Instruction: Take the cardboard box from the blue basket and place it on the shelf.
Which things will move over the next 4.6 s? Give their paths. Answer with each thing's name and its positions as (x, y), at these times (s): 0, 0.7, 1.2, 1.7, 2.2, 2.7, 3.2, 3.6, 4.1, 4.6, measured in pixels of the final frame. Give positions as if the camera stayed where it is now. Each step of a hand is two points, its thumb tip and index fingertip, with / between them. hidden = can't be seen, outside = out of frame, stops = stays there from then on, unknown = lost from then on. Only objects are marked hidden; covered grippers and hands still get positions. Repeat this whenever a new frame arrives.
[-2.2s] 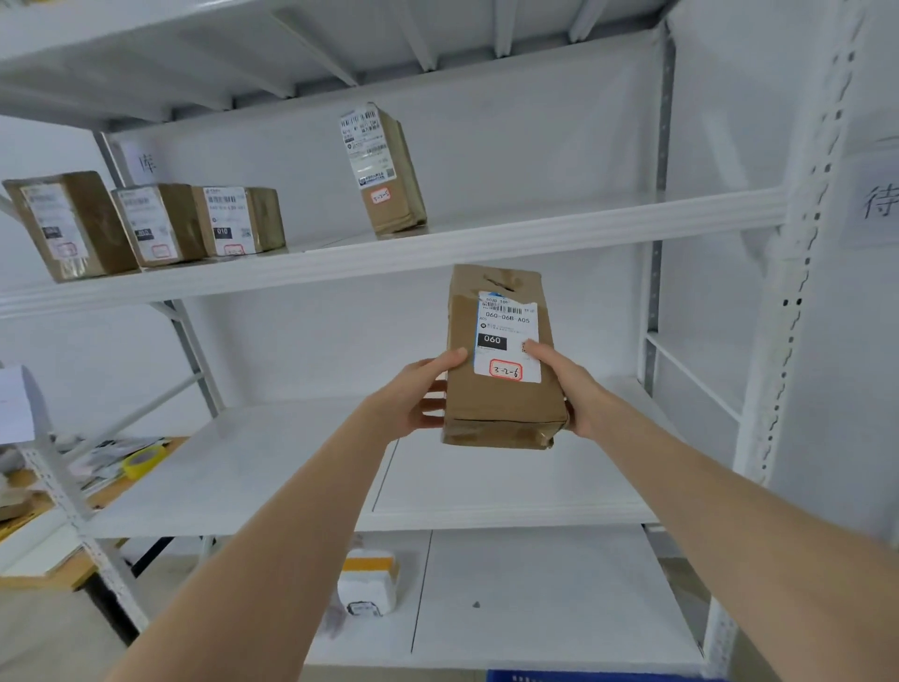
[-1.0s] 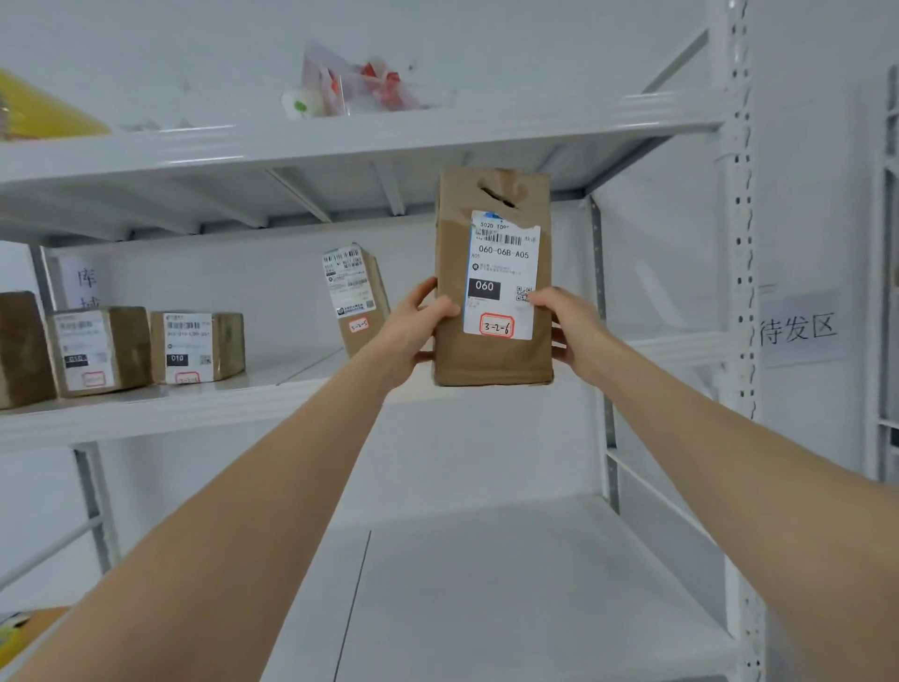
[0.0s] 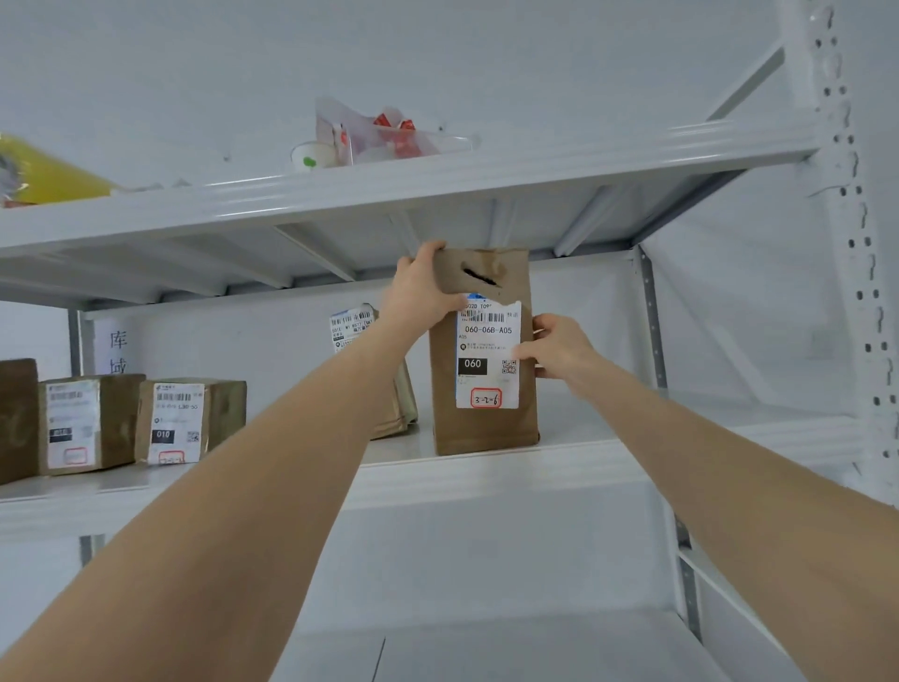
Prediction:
left hand: (467, 300)/(441, 241) (454, 314)/(437, 252) (463, 327)/(438, 261) (471, 331)/(454, 260) (472, 334)/(453, 267) (470, 334)/(454, 272) (470, 336)/(455, 277) (470, 337)/(456, 278) (467, 327)/(456, 274) (455, 323)/(459, 281)
right hand: (512, 356)/(517, 333) (478, 306)/(502, 246) (492, 325)/(505, 244) (487, 321)/(490, 261) (488, 325)/(491, 268) (489, 328)/(489, 272) (488, 331)/(488, 274) (488, 331)/(487, 276) (488, 325)/(487, 269) (500, 335)/(497, 289)

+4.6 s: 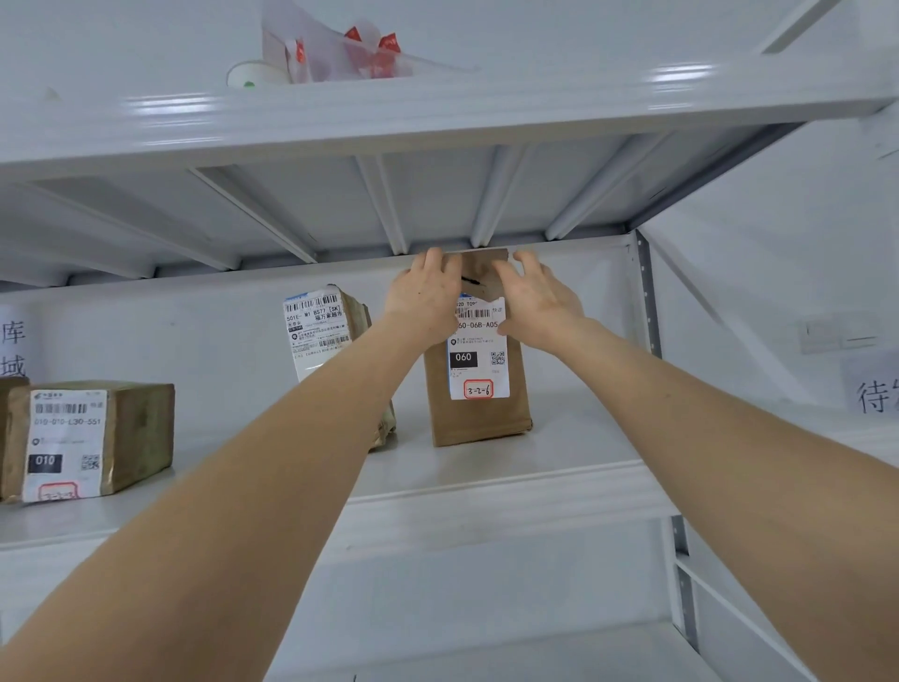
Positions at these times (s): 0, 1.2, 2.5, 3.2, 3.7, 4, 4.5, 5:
tall cardboard box labeled 060: (475, 349) (828, 591) stops
left hand: (447, 309)/(452, 257) (568, 544)/(565, 480) outside outside outside outside outside outside
right hand: (503, 325)/(499, 268) (652, 529)/(623, 470) outside outside outside outside outside outside

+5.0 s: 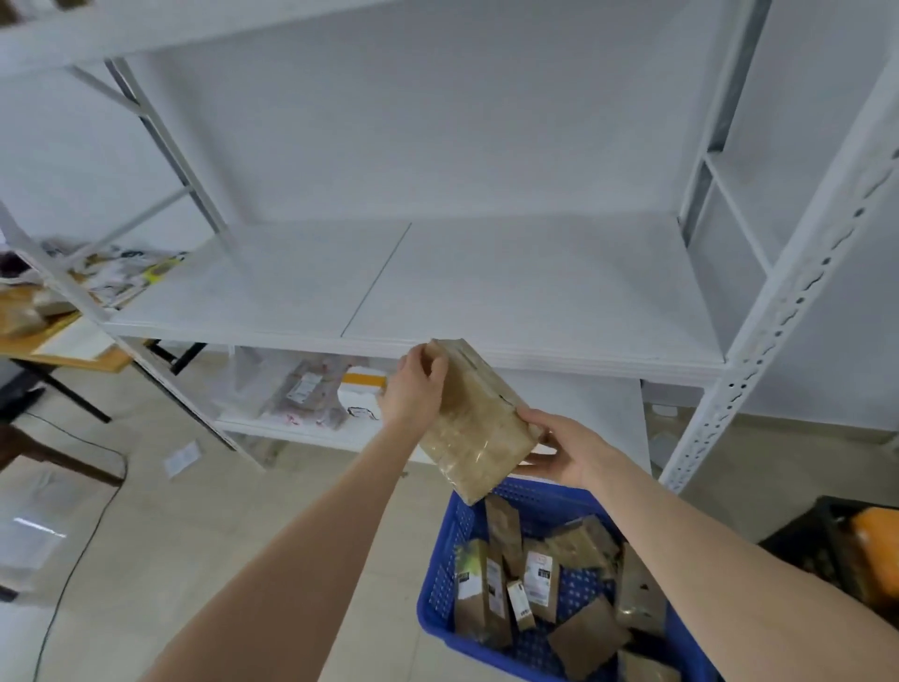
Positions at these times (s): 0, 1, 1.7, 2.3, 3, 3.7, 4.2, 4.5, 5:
taped cardboard box labeled 010, 3-2-8: (475, 419) (489, 363) (492, 409) (493, 326) (483, 366) (423, 216) outside hidden outside
left hand: (442, 355)/(425, 346) (493, 352)/(456, 350) (481, 403)/(490, 307) (489, 344)/(483, 326) (486, 377)/(461, 314) (432, 221)/(424, 222) outside outside outside
right hand: (512, 416)/(514, 425) (497, 369)/(506, 355) (503, 431)/(519, 352) (502, 360)/(514, 351) (500, 361)/(529, 252) (471, 230)/(484, 236) outside outside outside

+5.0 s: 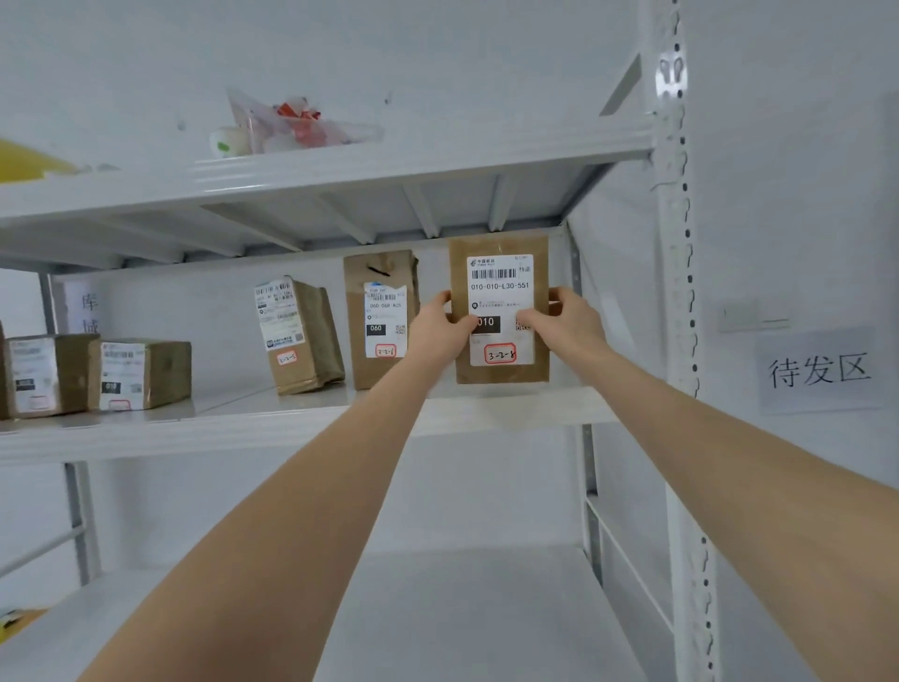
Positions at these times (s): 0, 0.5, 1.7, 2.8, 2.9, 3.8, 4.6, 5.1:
taped cardboard box labeled 010, 3-2-8: (500, 308) (515, 328) (514, 331) (510, 331) stops
left hand: (474, 314)/(456, 293) (498, 330)/(470, 296) (494, 283)/(509, 262) (487, 287)/(507, 269) (487, 289)/(507, 270) (484, 289)/(501, 270) stops
right hand: (519, 308)/(536, 293) (533, 327)/(547, 309) (529, 347)/(522, 325) (511, 333)/(511, 315) (514, 336)/(515, 314) (517, 347)/(507, 319) stops

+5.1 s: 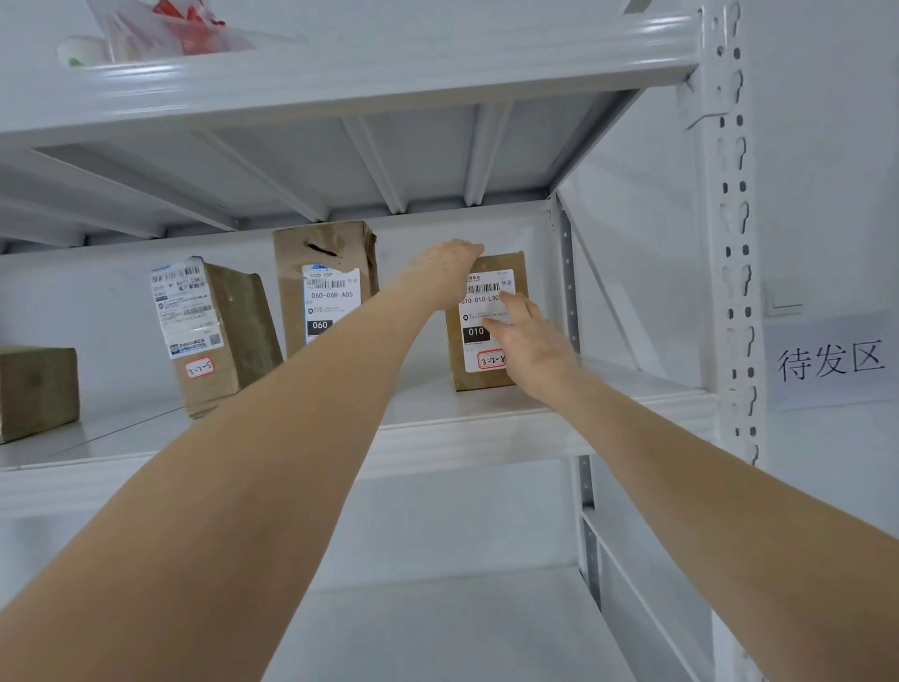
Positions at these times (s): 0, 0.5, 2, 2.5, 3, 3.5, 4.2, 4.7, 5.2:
left hand: (461, 276)/(476, 242) (394, 359)/(408, 322) outside outside outside outside outside outside outside
right hand: (510, 352)/(488, 314) (464, 385)/(439, 339) outside outside outside outside outside outside outside

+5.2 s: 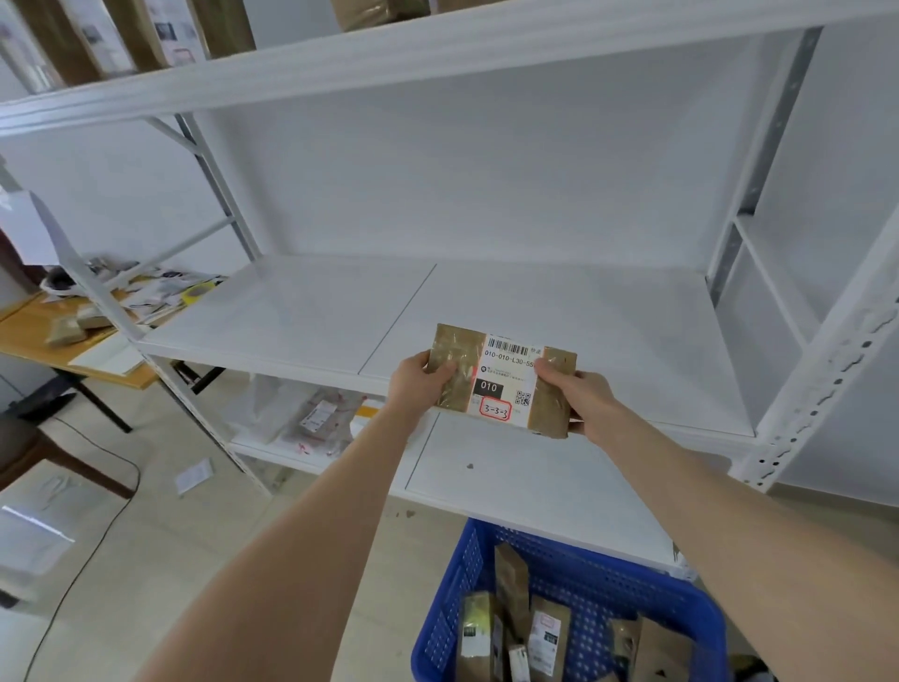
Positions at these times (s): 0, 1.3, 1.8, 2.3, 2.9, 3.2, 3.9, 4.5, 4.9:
wide glossy taped cardboard box labeled 010: (503, 380) (272, 313) (303, 312) (325, 320) (319, 328) (314, 333) (312, 333) (312, 331) (318, 325)
left hand: (451, 361)/(452, 363) (221, 302)/(233, 296) (256, 306)/(271, 298) (281, 318)/(294, 309) (280, 322)/(285, 315) (278, 331)/(282, 320) (285, 327)/(300, 316) (283, 315)/(295, 319) (290, 312)/(300, 317)
right hand: (532, 363)/(539, 379) (281, 295)/(298, 304) (308, 296)/(335, 302) (334, 308)/(358, 308) (328, 319)/(354, 316) (314, 325)/(352, 322) (327, 338)/(325, 320) (329, 337)/(326, 322) (336, 332)/(333, 318)

